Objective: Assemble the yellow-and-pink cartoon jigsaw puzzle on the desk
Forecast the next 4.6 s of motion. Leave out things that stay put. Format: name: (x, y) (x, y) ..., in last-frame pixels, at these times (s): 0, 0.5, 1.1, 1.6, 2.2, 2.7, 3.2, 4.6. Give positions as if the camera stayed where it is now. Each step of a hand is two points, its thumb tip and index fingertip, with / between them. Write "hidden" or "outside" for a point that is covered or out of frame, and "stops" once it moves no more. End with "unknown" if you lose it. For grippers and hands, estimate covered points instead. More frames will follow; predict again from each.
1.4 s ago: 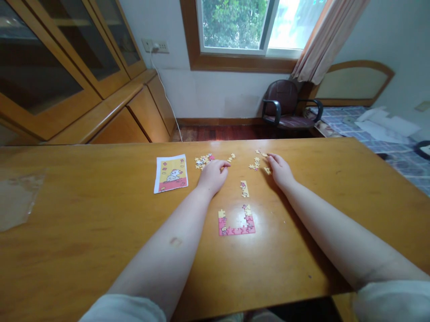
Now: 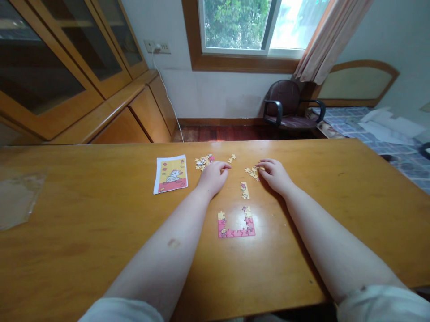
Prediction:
small yellow puzzle piece: hidden hidden hidden hidden (255, 184) (255, 184) (255, 184) (245, 202)
left hand: (225, 170)/(230, 170) (226, 170)/(231, 170) (225, 170)/(231, 170) (226, 170)/(231, 170) (225, 170)/(231, 170) (225, 170)/(231, 170) (226, 170)/(231, 170) (236, 180)/(241, 180)
right hand: (261, 170)/(255, 168) (255, 172)/(253, 170) (257, 175)/(257, 176) (257, 176)/(259, 174) (258, 179)/(260, 178) (258, 181)/(262, 182) (254, 179)/(255, 178) (248, 204)/(246, 204)

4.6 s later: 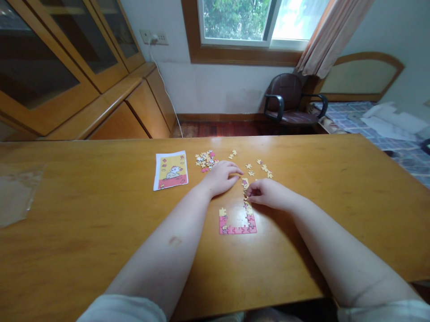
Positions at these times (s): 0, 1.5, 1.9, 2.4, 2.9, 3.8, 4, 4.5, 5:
left hand: (237, 176)/(243, 177) (241, 188)/(243, 190) (241, 188)/(244, 189) (243, 190)/(246, 189) (241, 185)/(245, 183) stops

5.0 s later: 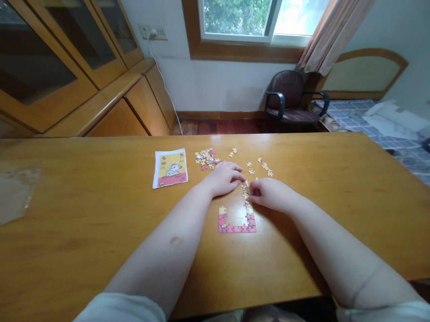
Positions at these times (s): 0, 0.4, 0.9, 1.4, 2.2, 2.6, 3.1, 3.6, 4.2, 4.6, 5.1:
left hand: (239, 181)/(244, 182) (235, 170)/(240, 169) (232, 167)/(237, 167) (225, 159)/(230, 159) (220, 157)/(225, 157) stops
right hand: (250, 199)/(254, 199) (251, 236)/(239, 186) (252, 231)/(241, 185) (253, 228)/(243, 183) (250, 217)/(246, 181) (255, 221)/(243, 183) (254, 222)/(243, 184) (272, 176)/(271, 177) (269, 166)/(263, 164) (260, 180)/(260, 181) (262, 185)/(262, 186)

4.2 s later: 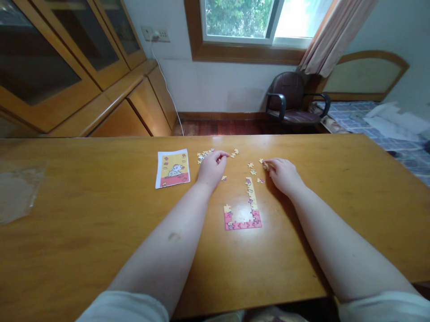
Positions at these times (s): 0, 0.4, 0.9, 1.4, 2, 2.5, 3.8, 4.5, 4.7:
yellow puzzle piece with pink mark: (260, 181) (259, 180) (260, 184) (258, 183) (248, 182) (238, 181) (223, 179) stops
left hand: (224, 158)/(229, 158) (224, 158)/(229, 158) (224, 158)/(229, 158) (224, 159)/(229, 159) (243, 167)/(249, 166) (236, 192)/(235, 183) (221, 183)/(220, 182) stops
right hand: (270, 167)/(265, 165) (261, 180)/(261, 182) (264, 185)/(263, 187) (263, 188)/(261, 190) (243, 187)/(238, 187) (242, 183)/(238, 181) (245, 181)/(242, 179) stops

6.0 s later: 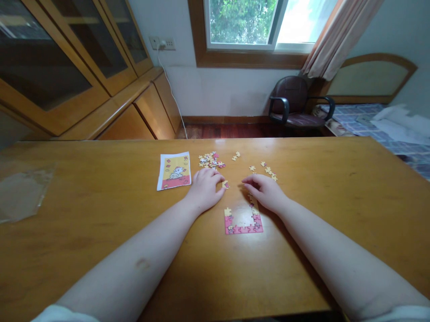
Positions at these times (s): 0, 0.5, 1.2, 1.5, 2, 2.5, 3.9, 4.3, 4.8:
small group of loose yellow puzzle pieces: (267, 169) (267, 169) (265, 166) (260, 170) (259, 170) (259, 170) hidden hidden (262, 169)
right hand: (245, 185)/(242, 185) (243, 191)/(240, 193) (269, 169)/(267, 170) (261, 171)/(260, 167) (255, 176)/(252, 173) (261, 171)/(259, 174) (228, 170)/(229, 155) (252, 179)/(250, 167) (267, 175)/(265, 176)

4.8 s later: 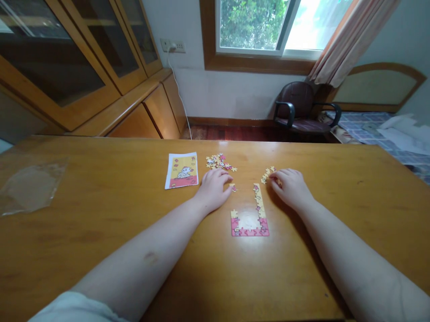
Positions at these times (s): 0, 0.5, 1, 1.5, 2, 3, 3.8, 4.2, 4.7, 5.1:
small yellow puzzle piece: (263, 181) (263, 183) (265, 188) (266, 192) (268, 197) (270, 200) (271, 201) (272, 201) (259, 194) (251, 202)
left hand: (232, 186)/(232, 183) (231, 186)/(232, 183) (231, 186)/(232, 183) (231, 186)/(232, 183) (230, 188)/(231, 189) (230, 185)/(232, 186) (230, 184)/(232, 186) (230, 184)/(232, 186) (242, 198)/(246, 196) (247, 204)/(247, 200)
right hand: (273, 179)/(271, 180) (264, 184)/(262, 182) (268, 189)/(267, 191) (270, 196)/(265, 200) (270, 199)/(270, 198) (271, 203)/(272, 204) (274, 204)/(274, 203) (272, 206)/(274, 204) (260, 198)/(259, 194) (250, 201)/(255, 191)

